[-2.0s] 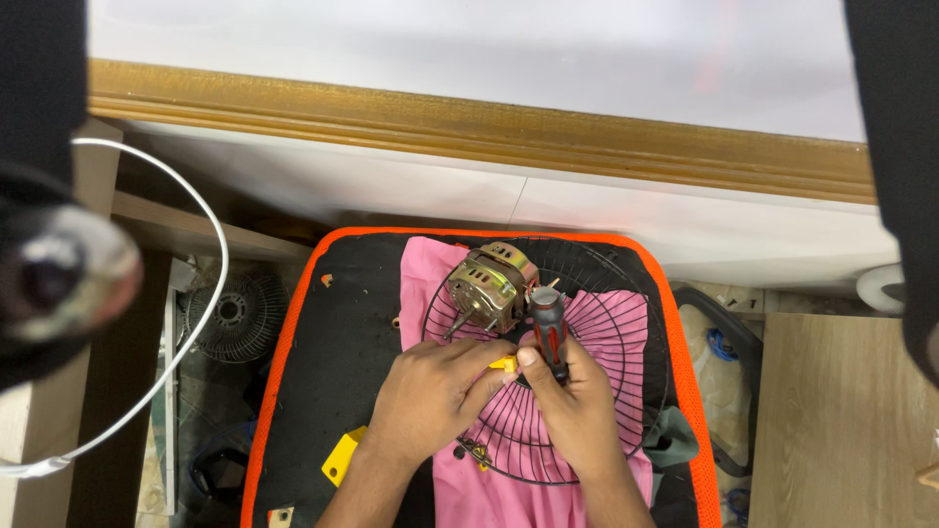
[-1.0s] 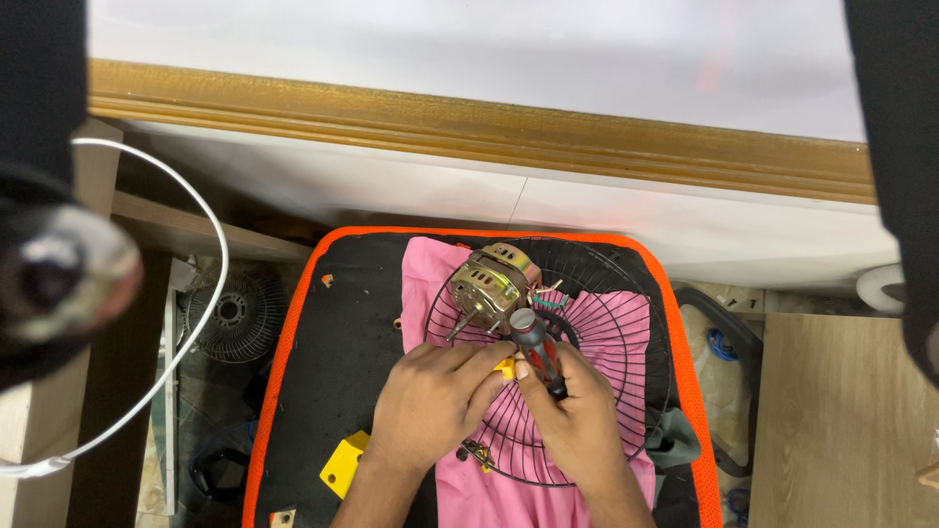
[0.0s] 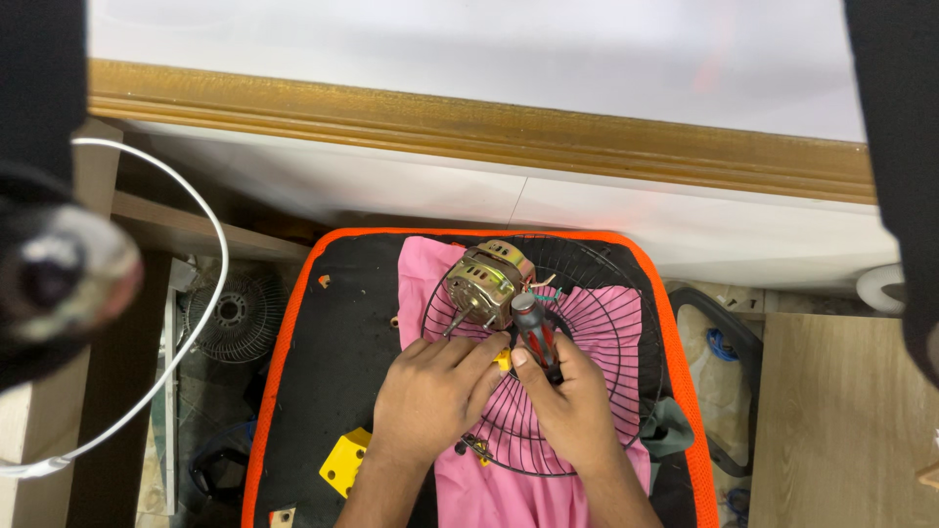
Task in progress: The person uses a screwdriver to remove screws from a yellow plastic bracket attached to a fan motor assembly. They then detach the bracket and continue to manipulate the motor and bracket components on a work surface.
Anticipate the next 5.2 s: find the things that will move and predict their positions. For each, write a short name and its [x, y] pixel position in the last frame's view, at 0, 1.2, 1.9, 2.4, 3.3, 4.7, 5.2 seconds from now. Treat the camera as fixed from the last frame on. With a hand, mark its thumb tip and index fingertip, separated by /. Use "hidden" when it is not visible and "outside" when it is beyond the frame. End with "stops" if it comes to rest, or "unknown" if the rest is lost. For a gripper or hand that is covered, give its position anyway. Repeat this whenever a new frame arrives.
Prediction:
red and black screwdriver: [537, 336] [555, 338] [556, 337] [558, 339] [558, 341] [553, 376] [545, 363]
small yellow plastic clip: [503, 359] [521, 360] [520, 358] [522, 358] [524, 361] [502, 404] [504, 400]
left hand: [502, 368]/[499, 336] [521, 368]/[516, 337] [519, 365]/[516, 337] [520, 367]/[517, 338] [518, 369]/[518, 337] [492, 407]/[493, 399] [499, 405]/[498, 386]
right hand: [518, 355]/[518, 352] [536, 355]/[534, 352] [533, 355]/[533, 354] [535, 359]/[535, 350] [536, 360]/[538, 360] [516, 416]/[523, 404] [511, 405]/[508, 383]

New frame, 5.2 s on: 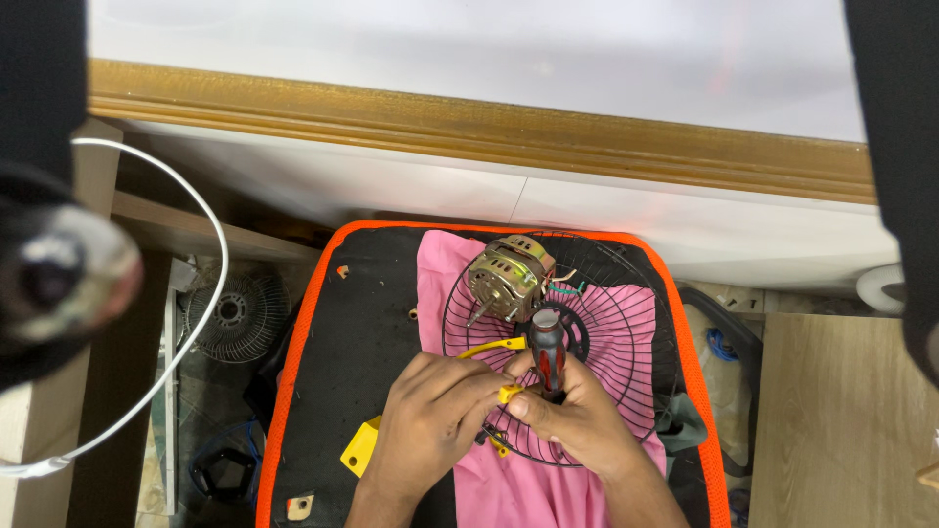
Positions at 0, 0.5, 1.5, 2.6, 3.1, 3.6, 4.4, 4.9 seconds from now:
red and black screwdriver: [549, 356] [551, 363] [539, 376] [540, 362] [570, 341] [619, 336] [650, 344] [661, 364]
small yellow plastic clip: [509, 393] [512, 383] hidden [510, 398] [523, 393] [531, 417] stops
left hand: [505, 398]/[504, 379] [502, 394]/[495, 385] [499, 398]/[491, 391] [517, 414]/[510, 388] [517, 411]/[509, 400] [528, 425]/[525, 412] stops
right hand: [516, 399]/[512, 377] [519, 401]/[513, 375] [508, 404]/[513, 404] [523, 398]/[518, 388] [557, 373]/[543, 349] [625, 344]/[601, 327] [642, 348]/[627, 334] [653, 379]/[644, 345]

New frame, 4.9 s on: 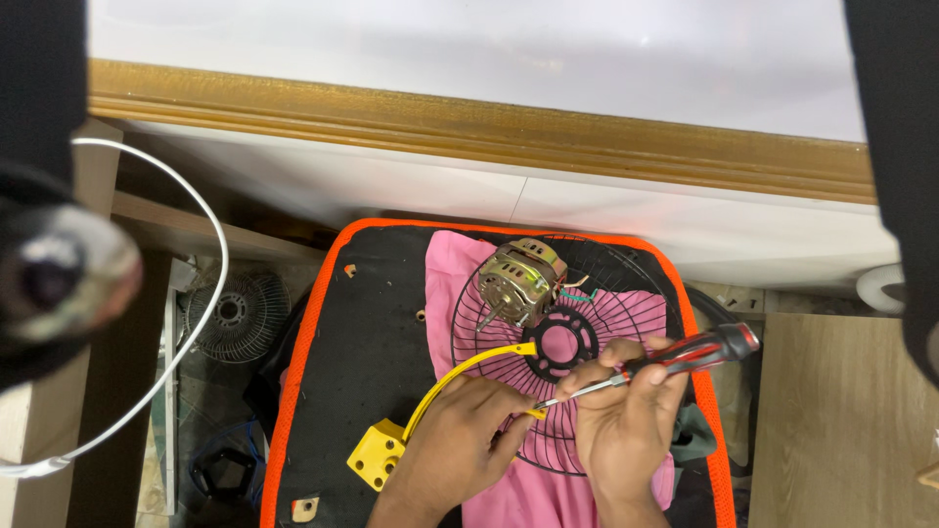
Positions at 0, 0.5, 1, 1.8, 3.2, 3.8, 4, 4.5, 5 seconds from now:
red and black screwdriver: [668, 361] [677, 373] [682, 378] [676, 367] [688, 385] [688, 359] [627, 371] [544, 377] [565, 384]
left hand: [530, 423]/[526, 407] [541, 428]/[540, 408] [542, 428]/[545, 405] [535, 428]/[545, 402] [519, 423]/[536, 391] [526, 419]/[533, 390] [534, 430]/[524, 404] [519, 415]/[509, 396] [524, 422]/[524, 382]
right hand: [660, 376]/[651, 342] [669, 387]/[663, 350] [683, 388]/[674, 353] [665, 378]/[644, 354] [612, 398]/[624, 370] [625, 385]/[633, 362] [578, 396]/[583, 377] [538, 417]/[533, 387] [544, 411]/[542, 395]

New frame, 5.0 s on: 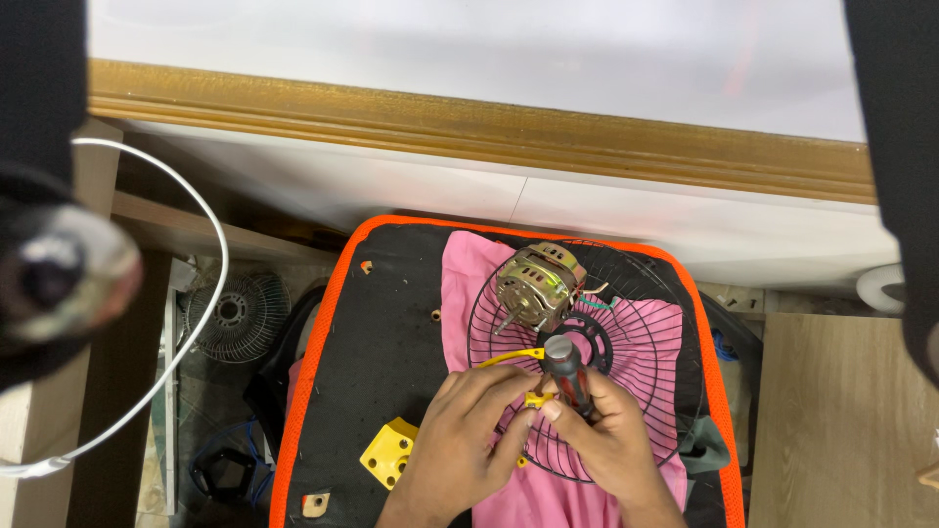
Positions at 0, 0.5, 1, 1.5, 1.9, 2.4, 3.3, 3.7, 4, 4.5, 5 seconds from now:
red and black screwdriver: [569, 380] [579, 380] [575, 377] [574, 377] [573, 375] [639, 343] [608, 346] [596, 345] [584, 344] [600, 348] [568, 350]
small yellow plastic clip: [537, 399] [543, 403] [543, 403] [542, 400] [551, 397] [595, 359] [584, 357] [571, 366] [566, 360] [581, 356] [591, 351]
left hand: [531, 417]/[531, 377] [535, 422]/[529, 380] [536, 424]/[532, 380] [540, 431]/[533, 390] [538, 423]/[539, 403] [520, 403]/[509, 391] [508, 377]/[498, 365] [507, 379]/[499, 367] [508, 382]/[499, 368] stops
right hand: [549, 407]/[546, 391] [556, 410]/[553, 394] [554, 409]/[552, 395] [550, 408]/[549, 397] [551, 405]/[550, 392] [609, 368]/[605, 357] [592, 373]/[583, 348] [583, 372]/[567, 359] [569, 370]/[558, 355] [583, 363]/[571, 345] [555, 375]/[561, 356]

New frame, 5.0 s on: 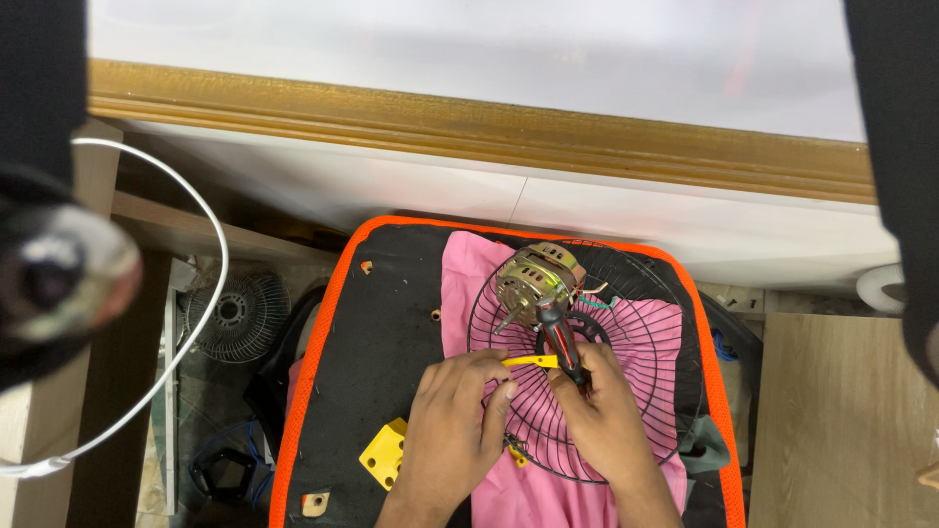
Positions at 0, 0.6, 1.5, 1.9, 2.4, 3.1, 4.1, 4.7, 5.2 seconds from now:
red and black screwdriver: [566, 351] [548, 345] stops
curved yellow plastic bracket: [384, 453] [385, 453] [464, 400] [463, 408] [390, 457] [520, 388] [499, 403] stops
small yellow plastic clip: [590, 352] [603, 346] [583, 385] [576, 416] [596, 396] [608, 359] [589, 396] [580, 405] [576, 397]
left hand: [511, 387]/[500, 371] [512, 388]/[501, 373] [501, 379]/[495, 372] [503, 376]/[497, 370] [518, 362]/[508, 357] [518, 348]/[516, 352] [512, 368]/[516, 371] [507, 380]/[513, 384] [501, 373]/[506, 377]
right hand: [554, 376]/[560, 357] [600, 359]/[598, 329] [599, 384]/[576, 375] [596, 402]/[570, 401] [614, 382]/[589, 377] [604, 364]/[592, 335] [588, 408]/[574, 378] [580, 414]/[564, 387] [571, 404]/[560, 381]

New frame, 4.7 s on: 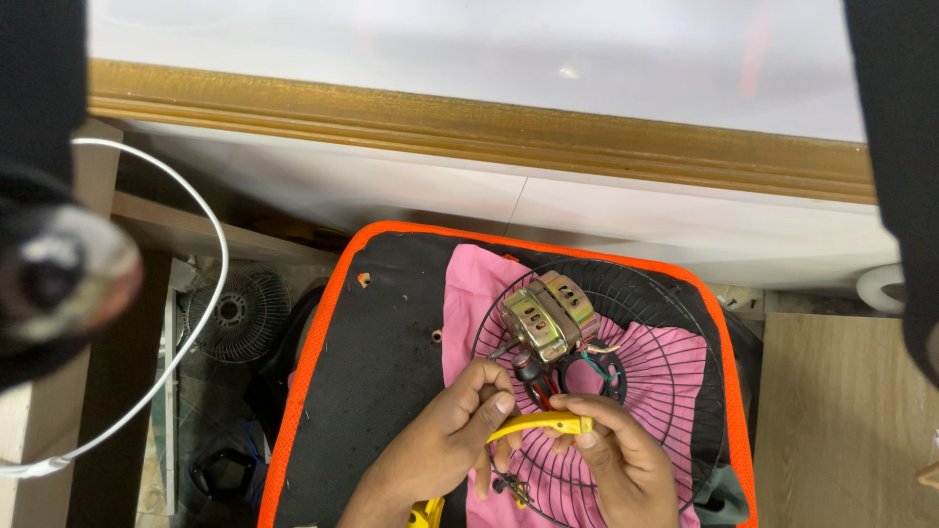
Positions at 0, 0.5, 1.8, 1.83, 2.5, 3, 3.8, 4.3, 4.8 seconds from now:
curved yellow plastic bracket: [499, 431] [494, 425] [478, 437] [478, 437] [504, 421] [541, 413] [550, 411] stops
small yellow plastic clip: [584, 424] [580, 416] [560, 409] [560, 409] [570, 404] stops
left hand: [509, 398]/[515, 401] [503, 391]/[508, 394] [492, 387]/[501, 394] [496, 387]/[503, 393] [568, 419]/[565, 401] [602, 425]/[593, 407] [591, 422]/[588, 400] [592, 412]/[584, 390] [586, 421]/[583, 385]
right hand: [583, 434]/[568, 405] [575, 424]/[563, 399] [545, 425]/[537, 399] [547, 425]/[537, 398] [555, 423]/[540, 392] [555, 425]/[543, 396] [556, 414]/[548, 392] [575, 410]/[553, 383] [585, 406]/[558, 377]

